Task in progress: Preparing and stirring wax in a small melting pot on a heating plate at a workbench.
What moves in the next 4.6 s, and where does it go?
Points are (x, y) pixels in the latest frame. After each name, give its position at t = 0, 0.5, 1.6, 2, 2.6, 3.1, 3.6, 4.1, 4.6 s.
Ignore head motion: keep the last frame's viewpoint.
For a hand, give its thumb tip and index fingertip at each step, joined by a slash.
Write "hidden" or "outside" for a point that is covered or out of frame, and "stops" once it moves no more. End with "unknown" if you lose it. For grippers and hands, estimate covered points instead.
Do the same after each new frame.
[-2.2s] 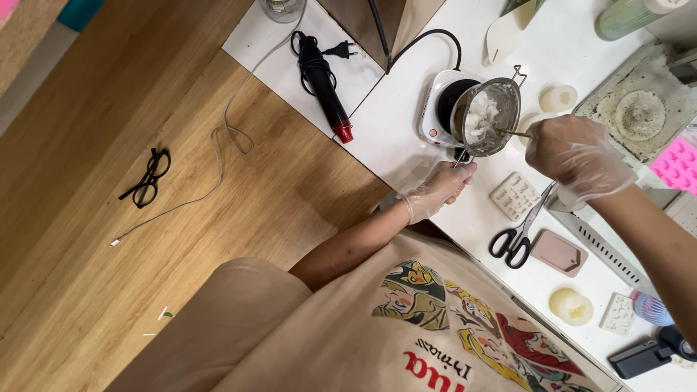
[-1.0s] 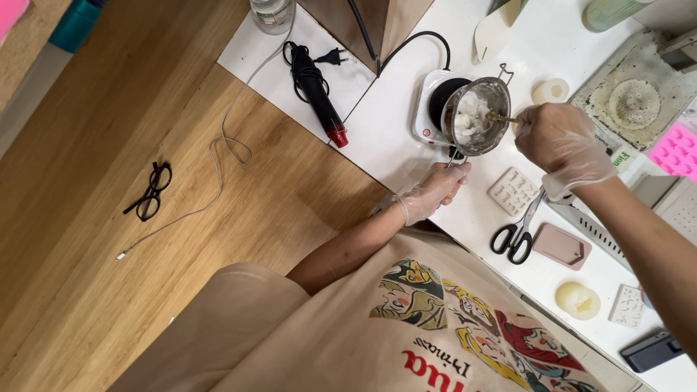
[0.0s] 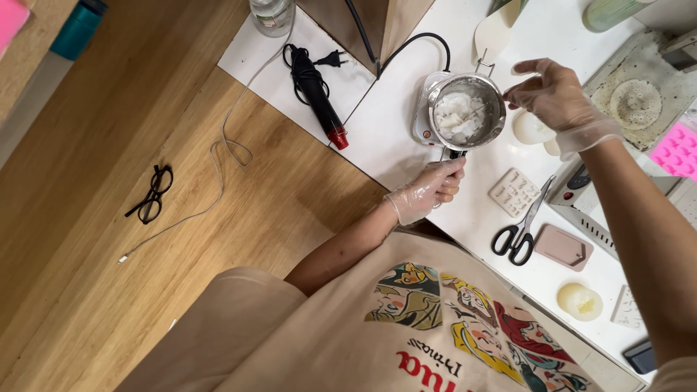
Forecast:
small steel melting pot: (466, 112) (473, 113) (478, 113) stops
gold stirring spoon: (492, 103) (538, 106) stops
right hand: (519, 95)/(512, 73) (519, 142)/(511, 139) (512, 140)/(510, 140) (512, 138)/(510, 139) (524, 139)/(519, 133) (518, 140)/(516, 139) (515, 140)/(515, 139) stops

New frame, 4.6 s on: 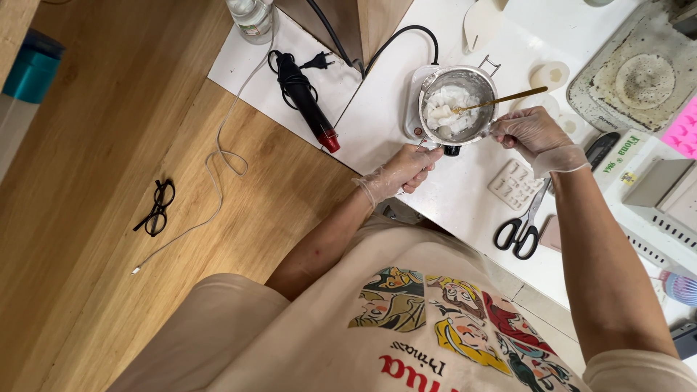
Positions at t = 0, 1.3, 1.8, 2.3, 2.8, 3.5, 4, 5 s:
gold stirring spoon: (501, 100) (501, 100) (501, 100) (501, 100) (501, 100) (501, 100) (501, 100) (460, 122)
right hand: (493, 129)/(493, 130) (500, 118)/(509, 120) (450, 99)/(443, 97) (498, 127)/(498, 127) (490, 123)/(490, 128) (487, 109)/(505, 102) (485, 112)/(490, 118) (468, 120)/(466, 116)

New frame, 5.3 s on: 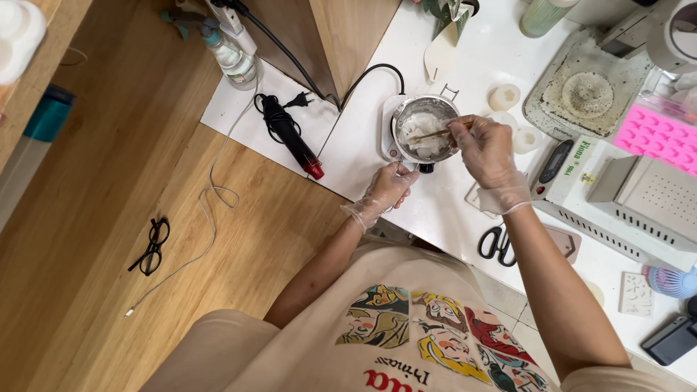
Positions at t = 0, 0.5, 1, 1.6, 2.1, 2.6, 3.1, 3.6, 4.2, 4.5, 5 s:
gold stirring spoon: (440, 133) (449, 121) (454, 123) (451, 121) (451, 127) (444, 133) (456, 119) (467, 128) (464, 141) stops
left hand: (418, 173)/(410, 180) (417, 174)/(408, 181) (416, 174)/(407, 181) (416, 173)/(409, 181) (418, 172)/(411, 180) (418, 171)/(410, 180) (418, 172)/(412, 180) (420, 165)/(406, 164) (353, 194)/(355, 199) (341, 204)/(344, 210) (397, 216)/(384, 187)
right hand: (456, 125)/(454, 127) (466, 112)/(458, 117) (472, 109)/(467, 113) (466, 110)/(461, 115) (461, 119)/(457, 122) (453, 120)/(455, 125) (474, 107)/(468, 113) (474, 130)/(473, 118) (422, 171)/(425, 174) (427, 171)/(414, 173) (474, 213)/(469, 209)

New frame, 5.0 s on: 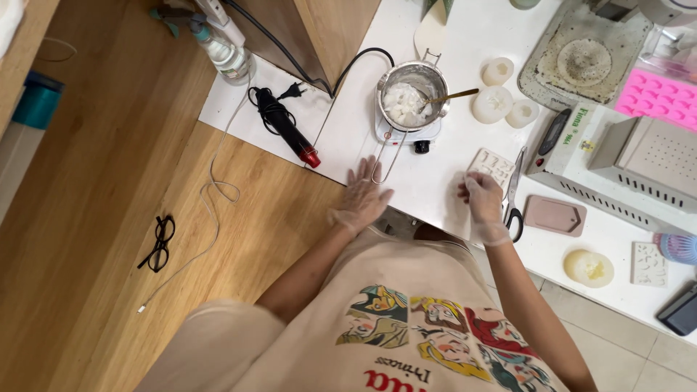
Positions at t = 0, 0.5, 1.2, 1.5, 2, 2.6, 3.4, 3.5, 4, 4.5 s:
black-handled scissors: (511, 205) (511, 205) (511, 205) (504, 213) (527, 208) stops
left hand: (392, 189)/(377, 163) (419, 199)/(402, 162) (440, 211)/(436, 171) (436, 237)/(450, 202) (454, 253)/(468, 216) (397, 222)/(410, 230) (368, 215)/(373, 232) (373, 225)/(375, 243) (493, 59)/(481, 62) (416, 129)/(400, 164)
right hand: (470, 180)/(466, 177) (487, 237)/(479, 235) (498, 291)/(492, 289) (471, 239)/(493, 222) (494, 242)/(507, 229) (395, 258)/(398, 228) (591, 312)/(581, 288) (611, 310)/(601, 286) (686, 307)/(671, 284) outside

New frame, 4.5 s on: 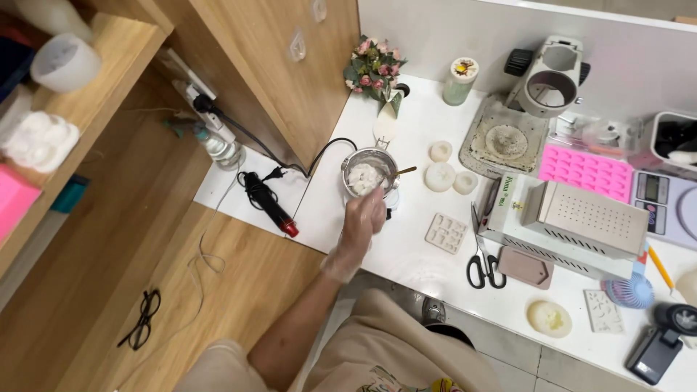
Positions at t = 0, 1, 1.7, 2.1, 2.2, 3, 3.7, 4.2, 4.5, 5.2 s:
left hand: (377, 188)/(368, 215) (242, 303)/(267, 320) (374, 206)/(371, 163) (356, 177)/(352, 143) (355, 166)/(364, 152) (448, 112)/(445, 104) (435, 111)/(434, 112) (437, 109)/(437, 109) (437, 115)/(435, 109) (433, 113)/(430, 114)

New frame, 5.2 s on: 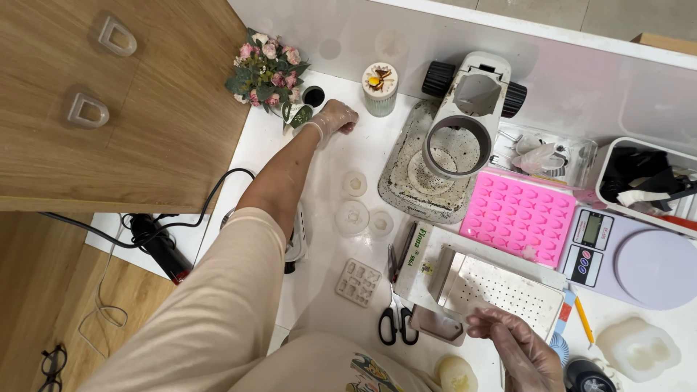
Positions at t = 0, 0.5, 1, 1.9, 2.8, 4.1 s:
small steel melting pot: (233, 222) (233, 222) (233, 222) (233, 222) (273, 251) (279, 250)
gold stirring spoon: (303, 247) (303, 247) (303, 247) (303, 247) (274, 265) (296, 245)
left hand: (357, 121)/(353, 123) (357, 123)/(355, 119) (333, 136)/(332, 134) (234, 262)/(226, 261) (251, 319)/(253, 314) (251, 314)/(250, 313)
right hand: (499, 330)/(484, 315) (497, 329)/(483, 314) (507, 334)/(489, 322) (336, 372)/(341, 333) (251, 290)/(251, 287) (285, 252)/(287, 252)

